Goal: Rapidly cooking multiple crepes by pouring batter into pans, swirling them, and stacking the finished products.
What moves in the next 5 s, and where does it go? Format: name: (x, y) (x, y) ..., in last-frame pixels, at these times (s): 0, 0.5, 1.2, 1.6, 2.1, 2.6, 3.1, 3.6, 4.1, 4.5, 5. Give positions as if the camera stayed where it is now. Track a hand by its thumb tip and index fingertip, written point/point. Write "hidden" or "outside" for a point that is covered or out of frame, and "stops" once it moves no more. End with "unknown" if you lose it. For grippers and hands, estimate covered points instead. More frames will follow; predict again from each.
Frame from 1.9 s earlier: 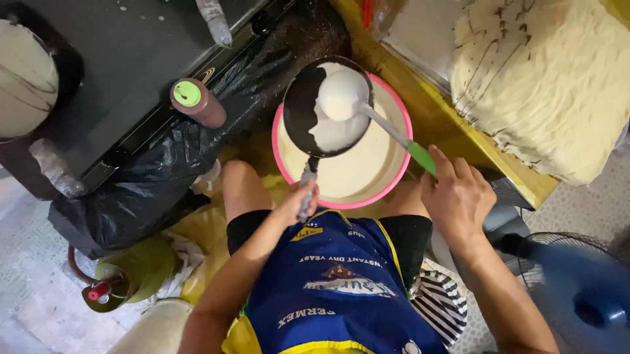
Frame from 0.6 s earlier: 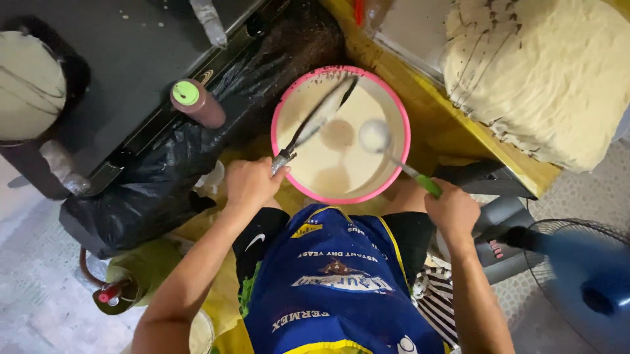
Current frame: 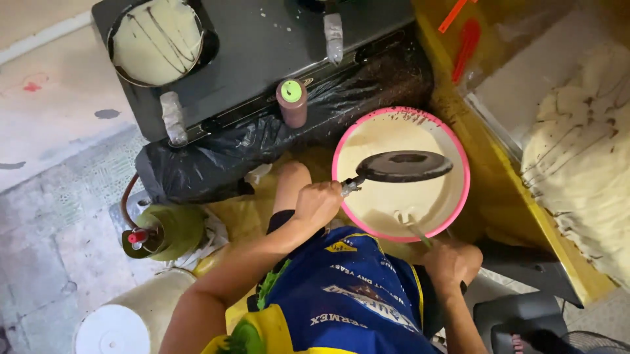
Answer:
black crepe pan with wrapped handle: (404, 166) (395, 149) (339, 17) outside outside (344, 39) stops
black crepe pan with wrapped handle: (325, 6) (325, 6) outside (506, 28) outside outside (454, 21) (182, 127) (346, 155) (415, 188) (379, 148)
ladle with green handle: (417, 231) (434, 242) stops
chocolate squeeze bottle with green cap: (292, 102) (292, 102) (292, 102) (292, 102) (292, 102) (292, 102) (292, 102) (298, 102) (415, 203) (461, 243) (458, 175)
left hand: (336, 191)/(333, 189) (335, 186)/(326, 184) (331, 95)/(334, 107) (324, 17)/(331, 38) (310, 25)/(321, 43) (324, 52)/(292, 46) (418, 188)/(407, 144) (245, 218)/(236, 233) (325, 227)/(314, 236) (373, 244)/(362, 247) (338, 220)/(332, 228)
right hand: (435, 254)/(439, 255) (460, 207)/(463, 209) outside (508, 143)/(505, 165) (611, 195)/(627, 184) outside (452, 147)/(453, 151) (270, 128)/(310, 82) (375, 204)/(401, 178) (427, 245)/(446, 224) (436, 164)/(466, 150)

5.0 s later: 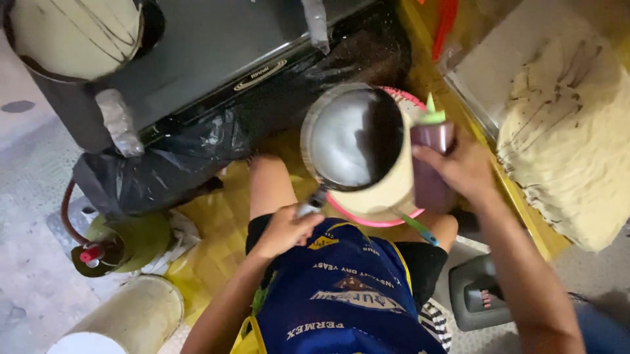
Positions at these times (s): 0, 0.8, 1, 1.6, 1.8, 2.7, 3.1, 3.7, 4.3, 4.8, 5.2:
black crepe pan with wrapped handle: (354, 138) (322, 136) (352, 151) (381, 144) (379, 143) (375, 115) (415, 147) (415, 162) (397, 168) (407, 154) (389, 141)
ladle with green handle: (413, 225) (413, 224) (403, 213) (437, 196) (422, 185) (428, 151) (436, 164) (463, 180) (442, 180) (411, 209) (399, 211)
chocolate squeeze bottle with green cap: (432, 160) (273, 92) stops
left hand: (320, 215)/(314, 223) (291, 221)/(281, 224) (316, 206)/(296, 219) (333, 184)/(312, 184) (336, 176)/(322, 186) (345, 187)/(344, 195) (373, 176)/(361, 189) (356, 205)/(344, 212) (346, 202)/(336, 213) (321, 192)/(321, 182) (323, 182)/(317, 180)
right hand: (414, 153)/(440, 136) (384, 207)/(389, 205) (409, 223)/(410, 224) (479, 232)/(483, 219) (466, 232)/(471, 214) (474, 212)/(480, 190) (462, 216)/(474, 195) (479, 237)/(493, 219) (458, 231)/(472, 216) (435, 234)/(450, 232) (409, 224)/(410, 221)

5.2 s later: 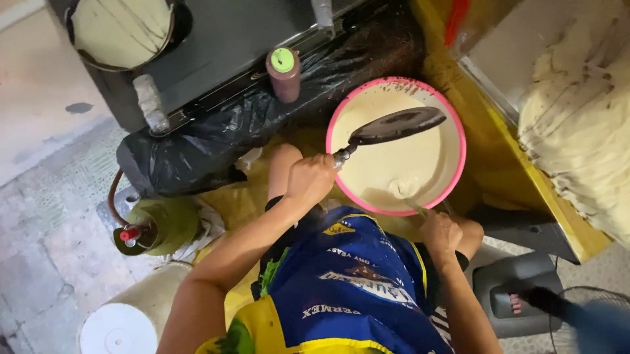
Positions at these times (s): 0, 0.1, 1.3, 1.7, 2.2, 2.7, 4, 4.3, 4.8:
black crepe pan with wrapped handle: (398, 126) (391, 126) (101, 5) (117, 18) (121, 41) stops
black crepe pan with wrapped handle: (121, 28) (121, 28) outside (420, 47) outside (625, 49) (218, 108) (339, 133) (392, 150)
ladle with green handle: (414, 206) (412, 205) (430, 222) stops
chocolate squeeze bottle with green cap: (285, 75) (285, 75) (285, 75) (285, 75) (285, 75) (285, 75) (309, 80) (401, 181) (458, 180)
left hand: (333, 168)/(326, 166) (335, 170)/(327, 165) (162, 87)/(177, 101) (156, 110)/(155, 105) (194, 150)/(169, 145) (239, 164)/(216, 167) (256, 201)/(246, 218) (324, 211)/(310, 219) (364, 222)/(352, 222)
right hand: (425, 219)/(427, 217) (425, 220)/(425, 216) (234, 3)/(213, 6) (453, 163)/(426, 146) (605, 158)/outside (620, 121)/outside (290, 92)/(311, 69) (377, 197)/(390, 163) (426, 187)/(445, 154)

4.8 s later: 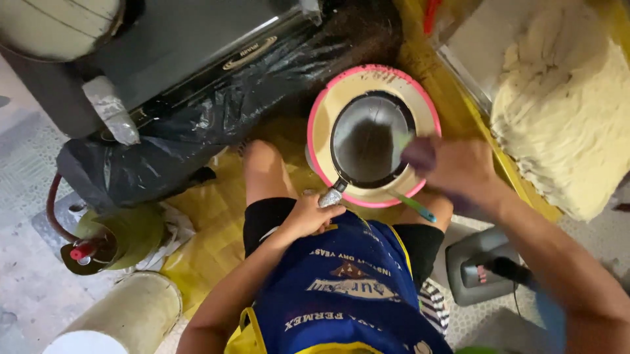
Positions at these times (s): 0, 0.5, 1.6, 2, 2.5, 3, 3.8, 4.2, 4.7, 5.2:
black crepe pan with wrapped handle: (372, 139) (219, 68) (460, 232) (479, 280) (476, 247) (343, 140) (379, 133) (376, 115) (376, 113) (411, 161)
ladle with green handle: (411, 205) (411, 205) (411, 205) (411, 205) (411, 205) (380, 200) (430, 193) (438, 162) (437, 164) (442, 171)
chocolate squeeze bottle with green cap: (438, 169) (353, 87) (270, 72) stops
left hand: (345, 210)/(332, 210) (254, 185)/(240, 197) (392, 270)/(374, 261) (417, 298)/(398, 283) (411, 277)/(392, 265) (314, 211)/(295, 216) (332, 173)/(317, 177) (340, 159)/(325, 167) (345, 183)/(342, 192) (378, 186)/(359, 194)
right hand: (407, 176)/(425, 143) (330, 97)/(360, 72) (432, 332)/(433, 330) (436, 299)/(428, 300) (392, 340)/(419, 342) (385, 209)/(385, 214) (461, 240)/(466, 221) (460, 217)/(471, 193) (462, 223)/(473, 199) (452, 225)/(467, 208)

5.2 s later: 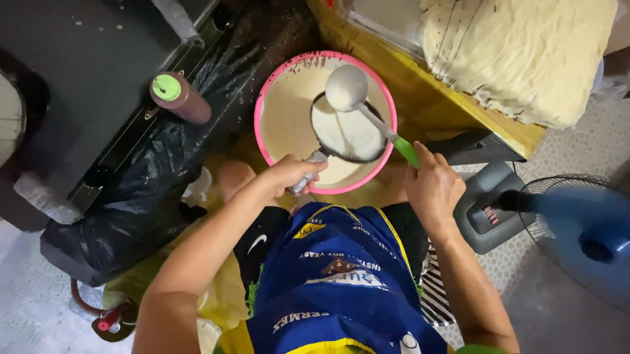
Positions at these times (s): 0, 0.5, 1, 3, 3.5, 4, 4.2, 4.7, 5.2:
black crepe pan with wrapped handle: (175, 18) (175, 18) (175, 18) (175, 18) (175, 18) outside outside outside outside
black crepe pan with wrapped handle: (348, 126) (348, 130) (327, 111) (302, 105) (286, 108) outside outside outside outside
ladle with green handle: (377, 122) (394, 128) (373, 172) (374, 185) stops
left hand: (327, 163)/(316, 179) (317, 194)/(308, 203) (282, 171)/(257, 180) (293, 180)/(284, 183) (290, 179)/(292, 190) (199, 48)/(214, 66) (172, 16)/(191, 35) (179, 64)/(220, 74) (292, 172)/(303, 189)
right hand: (413, 168)/(418, 145) (427, 176)/(434, 154) (396, 181)/(394, 177) unknown

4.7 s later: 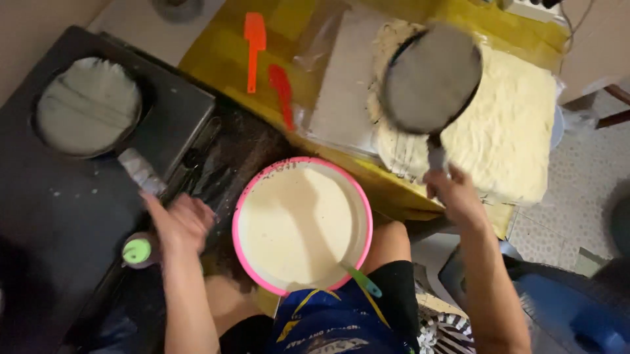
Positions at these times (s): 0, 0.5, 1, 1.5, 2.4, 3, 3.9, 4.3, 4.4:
black crepe pan with wrapped handle: (431, 79) (424, 60) (369, 38) (103, 229) (294, 229) (294, 223) (132, 234) (285, 216) (278, 206)
chocolate squeeze bottle with green cap: (141, 251) (141, 251) (141, 251) (212, 250) (345, 247) (369, 250) (224, 224) (168, 214) (168, 214)
left hand: (145, 198)/(186, 195) (266, 275)/(281, 288) (290, 281)/(277, 277) (214, 308)/(207, 304) (292, 306)/(291, 317) (291, 302)/(294, 313) (193, 345)/(199, 344) (274, 325)/(275, 329) (276, 311)/(278, 317)
right hand: (434, 176)/(432, 175) (461, 118)/(466, 91) (439, 73)/(432, 52) (204, 260)/(205, 290) (326, 259)/(331, 222) (351, 253)/(374, 225) (220, 198)/(216, 182) (431, 229)/(429, 225) (466, 272)/(465, 268)

